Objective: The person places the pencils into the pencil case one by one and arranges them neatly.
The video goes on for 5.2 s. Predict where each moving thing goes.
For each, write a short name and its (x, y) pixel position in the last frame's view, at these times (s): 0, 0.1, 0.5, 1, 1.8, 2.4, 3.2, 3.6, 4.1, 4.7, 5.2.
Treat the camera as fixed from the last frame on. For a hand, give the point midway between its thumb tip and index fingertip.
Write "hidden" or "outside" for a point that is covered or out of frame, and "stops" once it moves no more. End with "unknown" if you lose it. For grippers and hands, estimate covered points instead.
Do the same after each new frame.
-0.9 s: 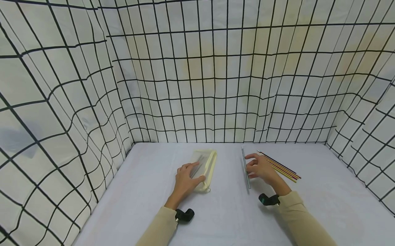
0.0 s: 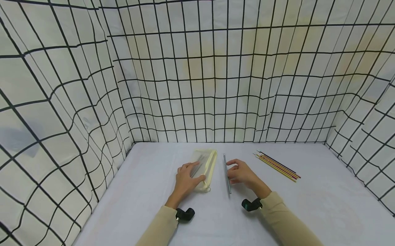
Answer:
teal pencil: (227, 176) (225, 175) (220, 174) (215, 173) (210, 174) hidden hidden hidden hidden hidden hidden
right hand: (219, 169) (217, 168) (212, 168) (208, 167) (203, 165) (201, 165) (222, 162) (237, 159) (252, 158) (260, 161) (264, 164)

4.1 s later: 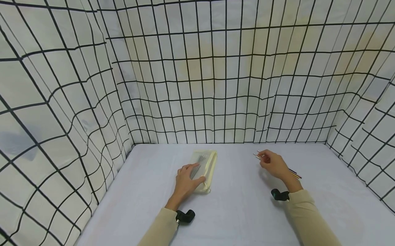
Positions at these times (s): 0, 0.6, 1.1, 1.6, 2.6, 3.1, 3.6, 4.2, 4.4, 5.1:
yellow pencil: (274, 168) (274, 168) (274, 168) (269, 165) (270, 170) (271, 170) (273, 171) (271, 172) (270, 171) (263, 171)
right hand: (252, 158) (260, 161) (264, 165) (264, 166) (263, 169) (261, 166) (259, 164) (258, 161) (257, 161) (252, 160)

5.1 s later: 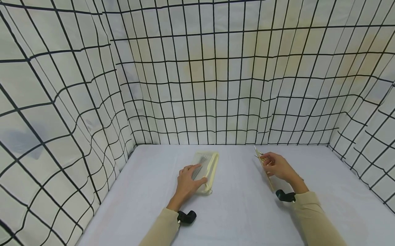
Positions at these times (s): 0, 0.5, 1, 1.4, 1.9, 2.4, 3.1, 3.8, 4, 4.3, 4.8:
yellow pencil: (265, 170) (257, 172) (249, 175) (243, 177) (233, 178) (222, 176) (215, 175) (210, 176) hidden hidden hidden
right hand: (253, 162) (247, 163) (240, 165) (234, 168) (224, 170) (213, 170) (207, 166) (203, 164) (202, 165) (204, 165) (220, 165)

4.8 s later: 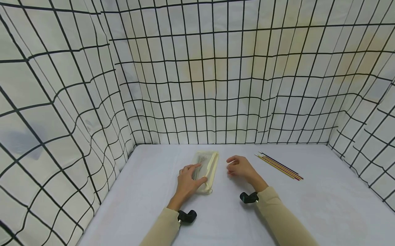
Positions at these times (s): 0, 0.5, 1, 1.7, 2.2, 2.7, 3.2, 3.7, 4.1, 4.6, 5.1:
yellow pencil: (278, 168) (278, 168) (278, 168) (278, 168) (278, 168) (271, 163) (271, 164) (273, 167) (272, 165) (269, 164) (266, 164)
right hand: (219, 165) (238, 165) (250, 165) (261, 165) (264, 166) (265, 167) (264, 168) (263, 168) (263, 165) (259, 164) (256, 162)

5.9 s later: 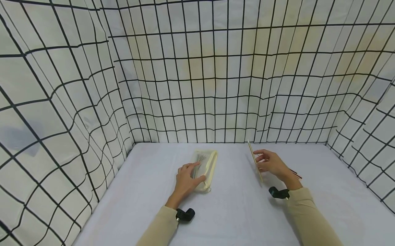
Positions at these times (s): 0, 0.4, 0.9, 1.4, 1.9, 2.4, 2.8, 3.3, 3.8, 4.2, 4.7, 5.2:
yellow pencil: (256, 163) (251, 162) (243, 168) (231, 174) (221, 174) (215, 173) (211, 174) (208, 177) hidden hidden hidden hidden
right hand: (246, 158) (242, 158) (234, 162) (223, 169) (213, 169) (206, 167) (203, 166) (199, 166) (204, 166) (219, 165) (237, 165) (254, 162)

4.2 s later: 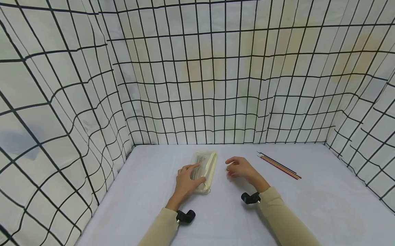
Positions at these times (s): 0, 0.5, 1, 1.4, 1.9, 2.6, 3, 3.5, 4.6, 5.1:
red pencil: (279, 168) (279, 168) (279, 168) (279, 168) (279, 168) (268, 165) (268, 167) (270, 168) (261, 169) (253, 167)
right hand: (219, 166) (237, 166) (254, 162) (262, 164) (266, 165) (266, 167) (266, 168) (264, 166) (252, 160) (245, 160)

